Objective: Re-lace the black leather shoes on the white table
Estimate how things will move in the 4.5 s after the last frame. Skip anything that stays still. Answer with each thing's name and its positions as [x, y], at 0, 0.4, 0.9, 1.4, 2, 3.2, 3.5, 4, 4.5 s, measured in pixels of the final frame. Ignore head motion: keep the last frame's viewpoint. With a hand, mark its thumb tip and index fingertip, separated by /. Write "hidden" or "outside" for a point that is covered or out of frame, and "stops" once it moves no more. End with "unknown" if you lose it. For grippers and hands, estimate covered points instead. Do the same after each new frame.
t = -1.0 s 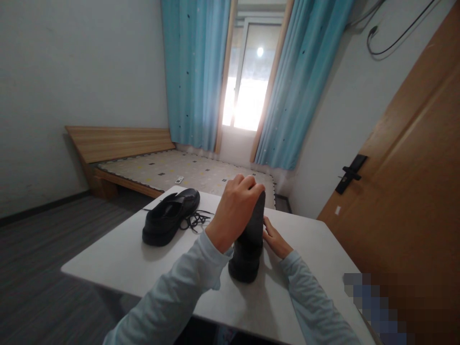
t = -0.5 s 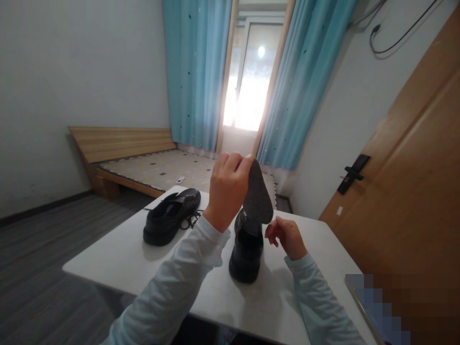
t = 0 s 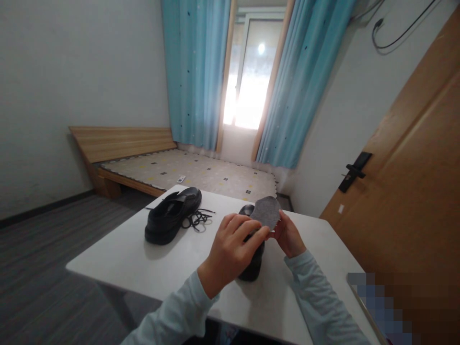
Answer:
black leather shoe: [251, 257] [251, 257] [251, 257] [251, 257] [251, 257] [251, 236] [251, 238] [245, 235] [214, 217]
grey insole: [262, 217] [258, 221] [252, 216] [206, 211] [201, 217] [197, 223] [197, 223] [197, 223] hidden
left hand: [261, 236]/[268, 230] [256, 251]/[256, 234] [230, 228]/[243, 222] [193, 222]/[199, 214] [195, 232]/[193, 225] [255, 268]/[260, 248] [255, 268]/[258, 253] [239, 251]/[250, 239] [206, 234]/[216, 223]
right hand: [278, 211]/[268, 215] [266, 219]/[266, 215] [265, 221]/[265, 211] [263, 223]/[260, 215] [263, 224]/[260, 217] [265, 224]/[263, 223] [269, 230]/[266, 229] stops

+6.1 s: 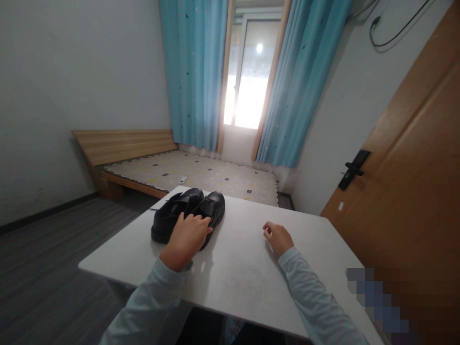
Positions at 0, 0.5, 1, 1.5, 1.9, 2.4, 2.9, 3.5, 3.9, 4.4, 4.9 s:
black leather shoe: [209, 214] [202, 220] [202, 220] [202, 220] [202, 220] [208, 214] [207, 215] [219, 210] [240, 208] [258, 220] [258, 228]
left hand: [210, 228]/[211, 222] [253, 223]/[251, 221] [251, 236]/[254, 232] [250, 232]/[250, 231] [234, 216]/[236, 210] [211, 232]/[211, 217] [206, 230]/[205, 224] [225, 220]/[223, 221] [248, 226]/[245, 228] [270, 239]/[267, 243] [270, 248]/[266, 247]
right hand: [266, 231]/[263, 230] [267, 230]/[264, 229] [259, 234]/[254, 232] [256, 234]/[252, 233] [258, 233]/[254, 232] [263, 229]/[258, 228] [263, 228]/[258, 227] [266, 227]/[260, 226] [267, 225]/[262, 223] [273, 221]/[270, 220] [272, 219]/[270, 221]

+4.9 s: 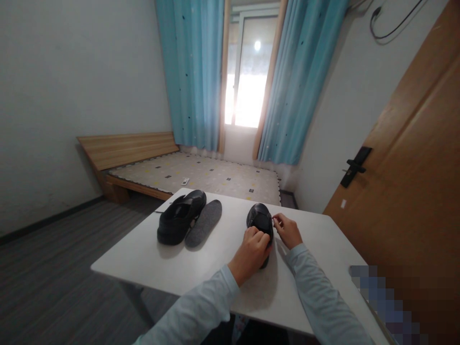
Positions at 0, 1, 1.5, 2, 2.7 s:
grey insole: [204, 223] [212, 219] [215, 218] [213, 219] [209, 222]
left hand: [272, 247]/[268, 247] [237, 202]/[235, 203] [219, 203]/[224, 203] unknown
right hand: [274, 219]/[271, 221] [272, 217]/[272, 218] [271, 220]/[269, 217] [264, 228]/[259, 235] [266, 227]/[258, 215]

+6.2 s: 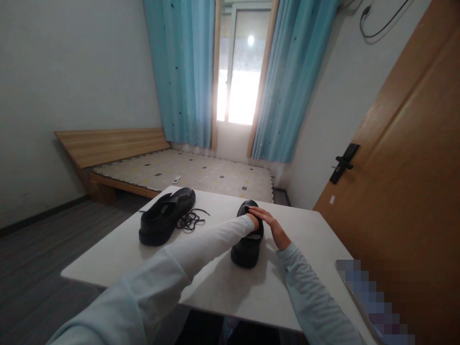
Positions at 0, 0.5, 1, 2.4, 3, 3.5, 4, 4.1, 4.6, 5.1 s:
right hand: [267, 215]/[251, 211] [264, 215]/[250, 210] [261, 216]/[248, 210] [261, 215]/[249, 208] [261, 216]/[249, 207] [260, 217]/[248, 209] [257, 219]/[245, 213] [257, 218]/[245, 215] [249, 223]/[240, 228] [249, 224]/[241, 227]

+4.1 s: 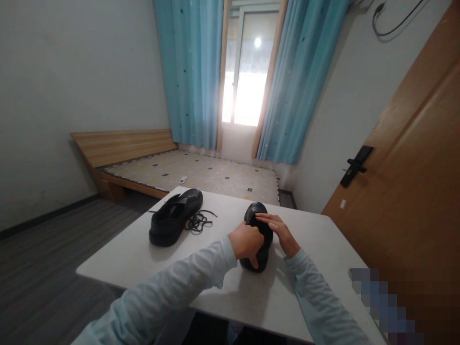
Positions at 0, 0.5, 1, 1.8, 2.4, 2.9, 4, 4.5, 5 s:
left hand: [260, 267]/[254, 247] [264, 270]/[257, 249] [252, 213]/[250, 216] [215, 215]/[216, 214] [233, 204]/[234, 203] [245, 210]/[245, 211] [247, 211]/[249, 210] stops
right hand: [269, 222]/[257, 218] [261, 226]/[251, 231] [262, 227]/[252, 230] [262, 225]/[257, 222] [256, 220]/[252, 207] [254, 219]/[252, 207] [254, 213]/[250, 208] [255, 213]/[251, 212] [257, 212]/[254, 212]

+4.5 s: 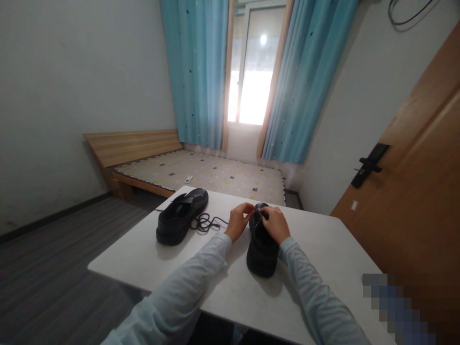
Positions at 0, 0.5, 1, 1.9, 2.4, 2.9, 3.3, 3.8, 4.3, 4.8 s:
black shoelace: [207, 222] [208, 223] [210, 224] [225, 222] [225, 222] [225, 222] [225, 221] [223, 222] [239, 215] [249, 207]
left hand: [254, 213]/[255, 210] [256, 212]/[259, 210] [263, 212]/[265, 211] [275, 207]/[275, 208] [273, 215]/[275, 217] [275, 218]/[275, 219] [274, 217]/[275, 218] [263, 206]/[264, 205] [247, 200]/[245, 207] [240, 192]/[239, 198]
right hand: [262, 214]/[258, 213] [264, 213]/[261, 214] [271, 208]/[269, 208] [281, 217]/[280, 211] [286, 220]/[284, 213] [284, 218]/[282, 213] [277, 215]/[280, 216] [277, 217]/[282, 219] [290, 210]/[295, 214] [315, 208]/[320, 209]

